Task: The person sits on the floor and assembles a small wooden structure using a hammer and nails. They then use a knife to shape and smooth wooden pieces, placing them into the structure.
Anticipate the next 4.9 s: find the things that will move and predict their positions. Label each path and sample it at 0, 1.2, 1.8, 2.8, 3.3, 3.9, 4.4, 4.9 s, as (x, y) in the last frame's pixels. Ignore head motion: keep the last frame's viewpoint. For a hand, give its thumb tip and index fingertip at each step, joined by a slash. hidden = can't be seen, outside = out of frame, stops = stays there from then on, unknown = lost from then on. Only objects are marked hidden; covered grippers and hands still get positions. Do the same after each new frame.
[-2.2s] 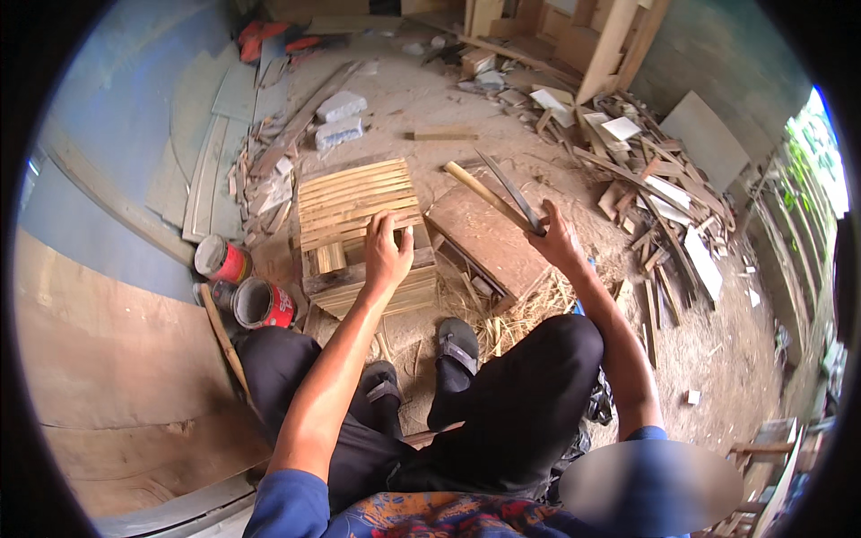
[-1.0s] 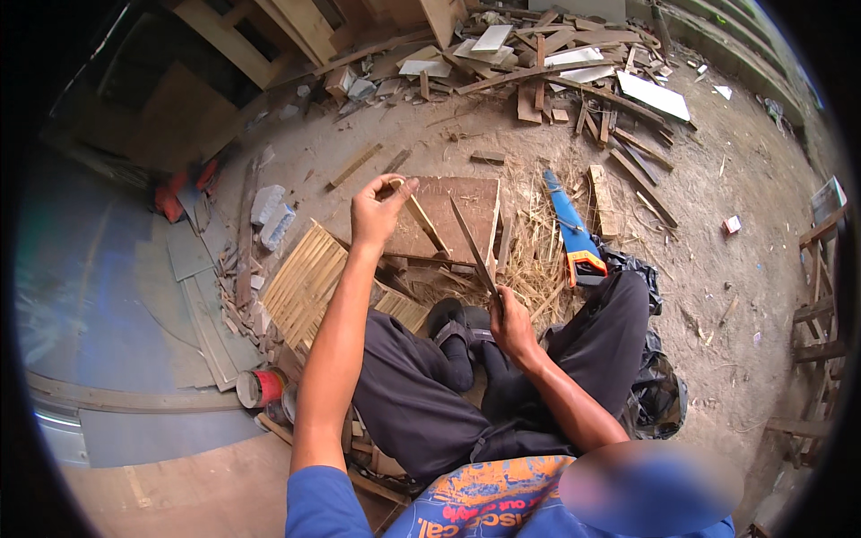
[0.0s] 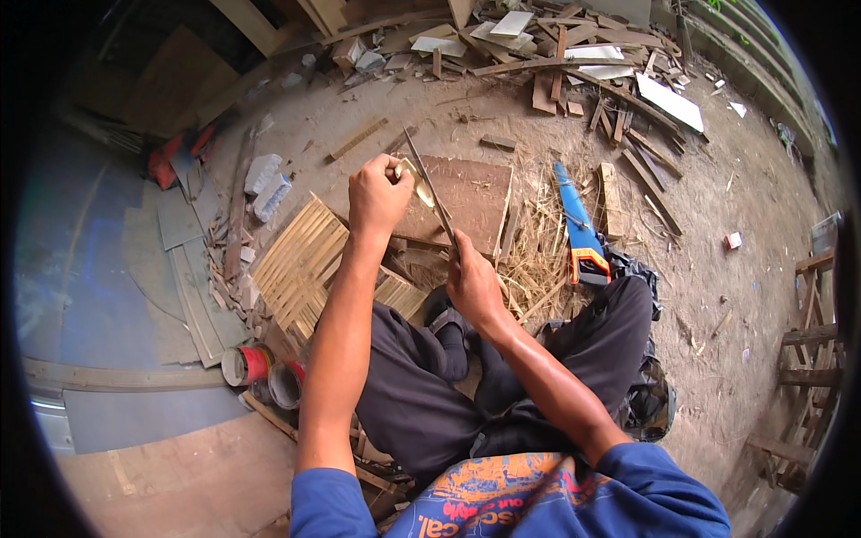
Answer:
large knife with wooden handle: (441, 213) (429, 159) (425, 167) (460, 211) (473, 251) (470, 242) (450, 228) (443, 244)
left hand: (406, 170)/(400, 162) (417, 167)/(411, 160) (416, 174)/(409, 168) (406, 181)/(414, 168) (402, 183)/(408, 170) (409, 167)/(407, 152) (401, 166)/(398, 148) (390, 168)/(385, 171)
right hand: (455, 262)/(458, 233) (451, 225)/(451, 188) (452, 231)/(452, 194) (470, 256)/(472, 232) (484, 285)/(484, 266) (479, 276)/(481, 257) (465, 277)/(468, 246) (461, 296)/(459, 257)

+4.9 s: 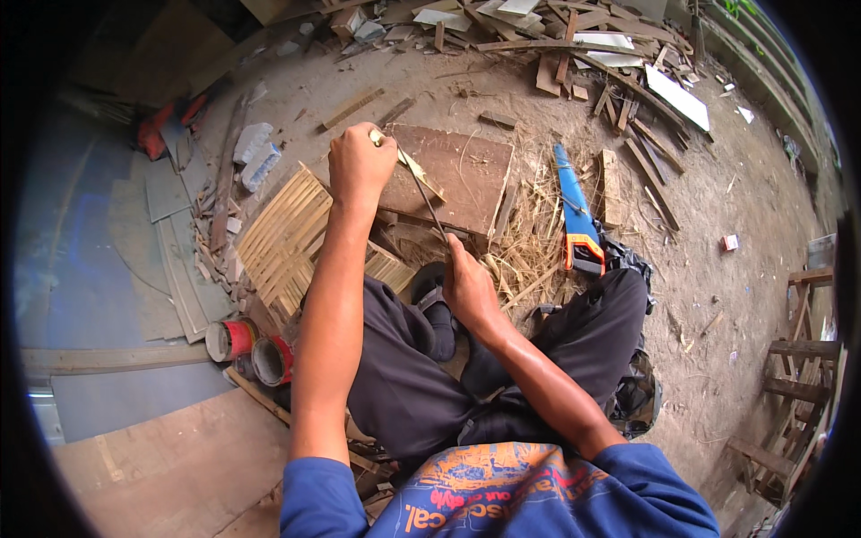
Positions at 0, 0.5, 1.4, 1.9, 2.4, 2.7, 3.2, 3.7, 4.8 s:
large knife with wooden handle: (436, 219) (437, 213) (425, 180) (484, 248) (488, 250) (488, 248) (472, 212) (437, 129) (433, 119)
split bamboo piece: (409, 165) (411, 164) (404, 164) (410, 156) (411, 159) (418, 155) (426, 164) stops
left hand: (384, 137)/(378, 140) (383, 135)/(380, 142) (377, 139)/(375, 148) (392, 124)/(384, 115) (394, 130)/(386, 123) (409, 125)/(399, 125) (411, 143)/(410, 128) (419, 146)/(420, 133) (415, 148)/(423, 136)
right hand: (452, 275)/(452, 234) (457, 262)/(456, 225) (449, 236)/(448, 218) (488, 282)/(490, 275) (492, 281)/(495, 282) (488, 278)/(490, 289) (479, 253)/(478, 239) (453, 184)/(455, 143) (452, 176)/(451, 139)

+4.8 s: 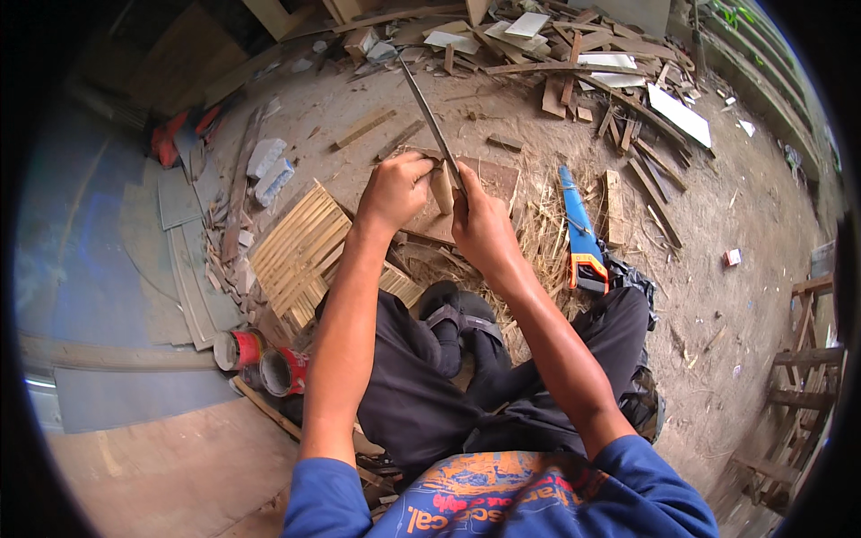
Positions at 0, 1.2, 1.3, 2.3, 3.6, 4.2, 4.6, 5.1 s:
large knife with wooden handle: (443, 145) (464, 217) (470, 220) (502, 280) (501, 281) (519, 270) (546, 263) (509, 285)
split bamboo piece: (441, 187) (442, 191) (447, 191) (424, 186) (407, 167) (470, 176) (445, 207) (439, 215)
left hand: (425, 172)/(433, 161) (431, 169)/(429, 156) (431, 168)/(428, 156) (398, 157)/(394, 151) (391, 142)/(388, 153) (466, 192)/(459, 194) (474, 232)/(471, 215) (403, 186)/(378, 191)
right hand: (460, 199)/(459, 165) (479, 257)/(482, 246) (479, 257)/(482, 248) (498, 308)/(505, 312) (495, 308)/(497, 308) (512, 295)/(514, 302) (532, 292)/(533, 294) (516, 317)/(518, 323)

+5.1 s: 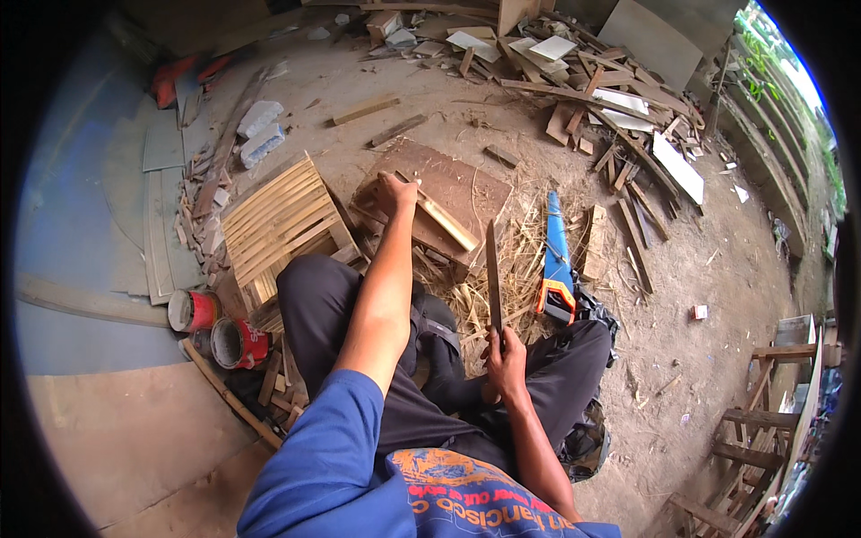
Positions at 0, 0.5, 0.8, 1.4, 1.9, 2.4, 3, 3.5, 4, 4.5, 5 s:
large knife with wooden handle: (494, 299) (491, 288) (477, 288) (461, 279) (458, 277) (466, 277) (491, 280) (477, 258) (497, 261) (487, 267) (487, 276)
split bamboo piece: (439, 214) (450, 186) (444, 189) (440, 202) (441, 200) (439, 201) (444, 197) (450, 193) (448, 191) (452, 195) (457, 198)
left hand: (412, 177)/(386, 175) (452, 124)/(462, 135) (415, 133)/(444, 156) (390, 153)/(398, 178) (392, 153)/(401, 175) (387, 156)/(391, 177) (394, 142)/(401, 164) (415, 128)/(416, 152) (407, 127)/(409, 149) unknown
right hand: (494, 331)/(493, 337) (496, 327)/(501, 311) (482, 323)/(489, 295) (470, 305)/(471, 283) (467, 304)/(467, 281) (474, 299)/(474, 280) (493, 306)/(498, 288) (488, 297)/(489, 268) (498, 294)/(504, 269) (495, 300)/(499, 279) (495, 301)/(495, 284)

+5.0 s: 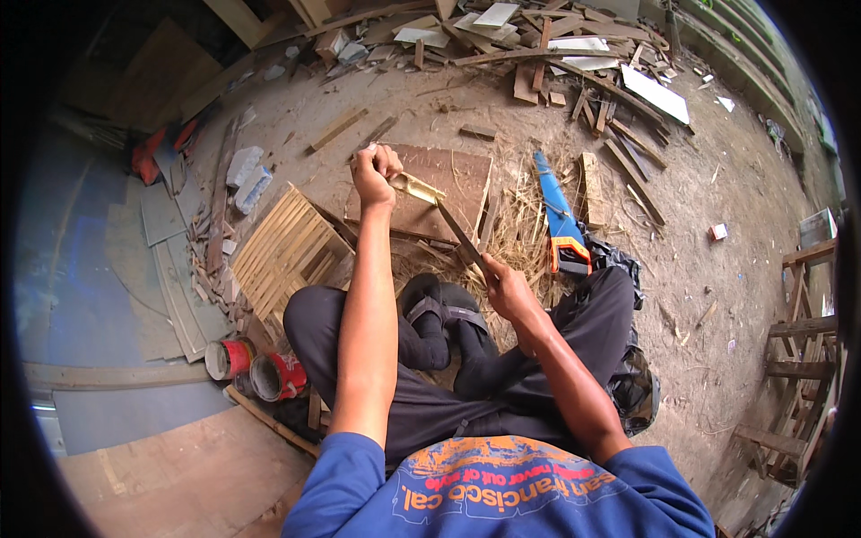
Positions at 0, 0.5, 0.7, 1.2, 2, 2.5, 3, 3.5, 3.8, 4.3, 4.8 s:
large knife with wooden handle: (472, 252) (469, 259) (481, 264) (478, 263) (472, 265) (466, 262) (475, 257) (450, 269) (470, 272) (450, 252) (465, 275)
left hand: (372, 146)/(375, 171) (391, 150)/(391, 177) (384, 153)/(386, 179) (378, 159)/(381, 185) (372, 163)/(378, 188) (377, 160)/(383, 185) (386, 162)/(392, 189) (387, 163)/(396, 190) (387, 160)/(394, 189) (399, 176)/(407, 204) (367, 173)/(379, 198)
right hand: (487, 273)/(483, 256) (485, 281)/(482, 261) (494, 280)/(490, 263) (488, 276)/(485, 259) (481, 272)/(475, 257) (472, 272)/(469, 257) (480, 259)/(474, 252) (454, 276)/(444, 267) (474, 278)/(471, 268) (452, 250)/(445, 247) (470, 281)/(461, 269)

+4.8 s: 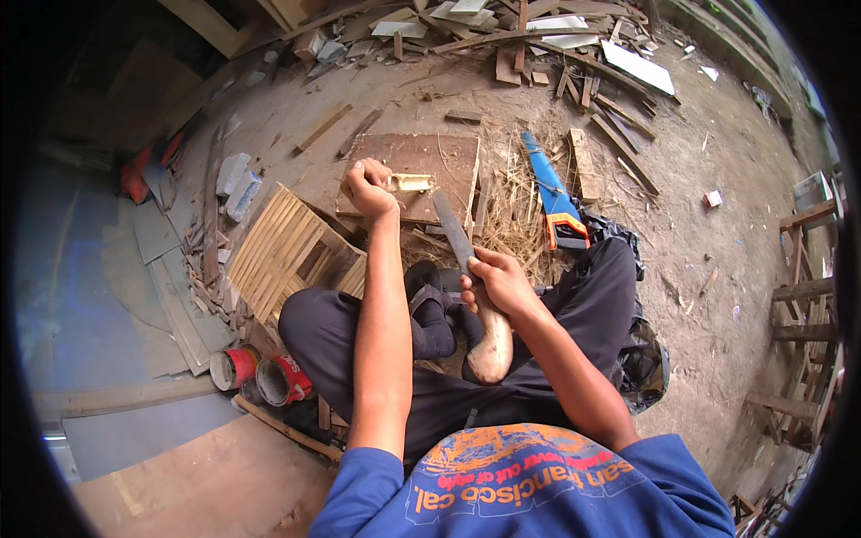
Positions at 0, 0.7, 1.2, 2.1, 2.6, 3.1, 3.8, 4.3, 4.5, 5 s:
large knife with wooden handle: (464, 256) (439, 246) (460, 254) (470, 249) (466, 245) (467, 262) (474, 251) (480, 249) (476, 242) (489, 241)
split bamboo piece: (406, 183) (410, 180) (406, 174) (416, 178) (428, 176) (411, 177) (412, 177) (413, 176) stops
left hand: (357, 161)/(371, 185) (372, 161)/(385, 187) (371, 146)/(381, 173) (376, 147)/(382, 174) (413, 145)/(418, 172) (368, 144)/(373, 169) (362, 146)/(370, 171) (371, 141)/(378, 167) (387, 133)/(391, 160) (394, 126)/(394, 154)
right hand: (469, 260)/(460, 249) (440, 242)/(428, 244) (467, 271)/(462, 250) (477, 260)/(472, 244) (470, 250)/(466, 252) (478, 272)/(468, 265) (483, 267)/(476, 264) (490, 265)/(479, 253) (481, 250)/(472, 247) (498, 251)/(488, 239)

